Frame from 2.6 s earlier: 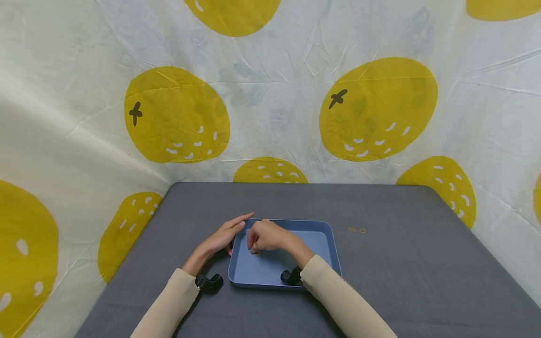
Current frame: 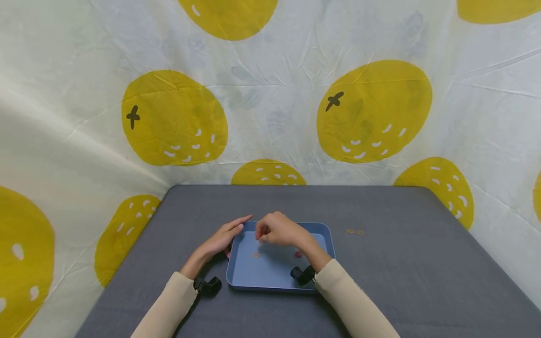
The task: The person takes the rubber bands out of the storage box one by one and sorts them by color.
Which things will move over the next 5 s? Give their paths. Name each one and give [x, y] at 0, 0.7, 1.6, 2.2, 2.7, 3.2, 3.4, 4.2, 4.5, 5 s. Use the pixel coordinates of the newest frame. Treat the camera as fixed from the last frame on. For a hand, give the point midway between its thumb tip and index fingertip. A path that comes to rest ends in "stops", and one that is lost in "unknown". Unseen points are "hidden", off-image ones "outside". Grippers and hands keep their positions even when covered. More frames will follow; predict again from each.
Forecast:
yellow rubber band: [259, 243] [277, 237] [305, 230] [329, 225] [350, 225] [362, 227] [365, 228] stops
right hand: [264, 241] [281, 238] [311, 228] [337, 224] [358, 224] [370, 225] [373, 226] [375, 231] stops

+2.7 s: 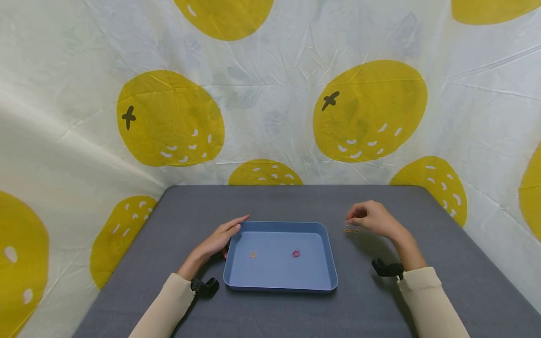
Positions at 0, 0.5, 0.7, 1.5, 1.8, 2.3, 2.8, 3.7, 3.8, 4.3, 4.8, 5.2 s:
yellow rubber band: [347, 224] [358, 225] [361, 227] stops
right hand: [354, 223] [366, 224] [369, 225] [372, 230] [373, 230] [372, 230] [372, 229] [372, 224] [372, 223] [367, 219] [362, 217] [358, 215]

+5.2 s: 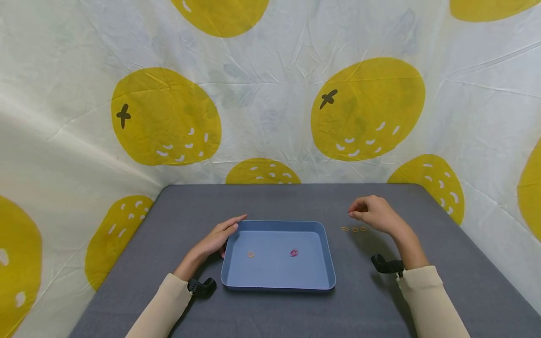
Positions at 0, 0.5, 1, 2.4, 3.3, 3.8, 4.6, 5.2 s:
right hand: [356, 215] [348, 215] [333, 219] [260, 237] [254, 246] [253, 253] [256, 250] [254, 248]

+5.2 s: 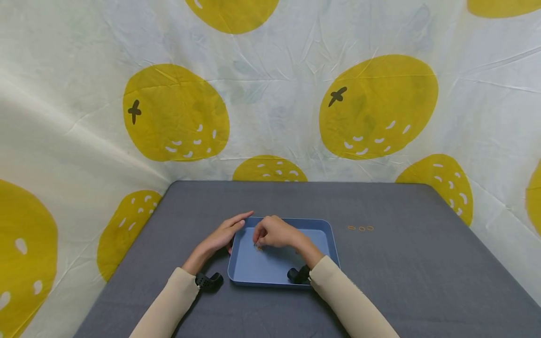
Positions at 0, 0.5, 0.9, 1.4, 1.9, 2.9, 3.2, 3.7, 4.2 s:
yellow rubber band: [257, 247] [260, 241] [270, 233] [286, 227] [303, 224] [325, 220] [333, 220] [339, 220] [346, 220]
right hand: [261, 245] [264, 239] [274, 233] [291, 227] [308, 224] [333, 219] [340, 219] [345, 218] [351, 219]

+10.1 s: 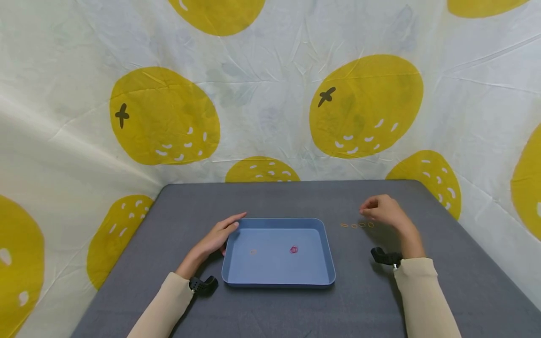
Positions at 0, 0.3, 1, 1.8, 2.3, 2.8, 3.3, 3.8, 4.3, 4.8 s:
right hand: [367, 213] [361, 210] [353, 203] [344, 203] [337, 205] [330, 207] [319, 211] [307, 214] [298, 215] [288, 216]

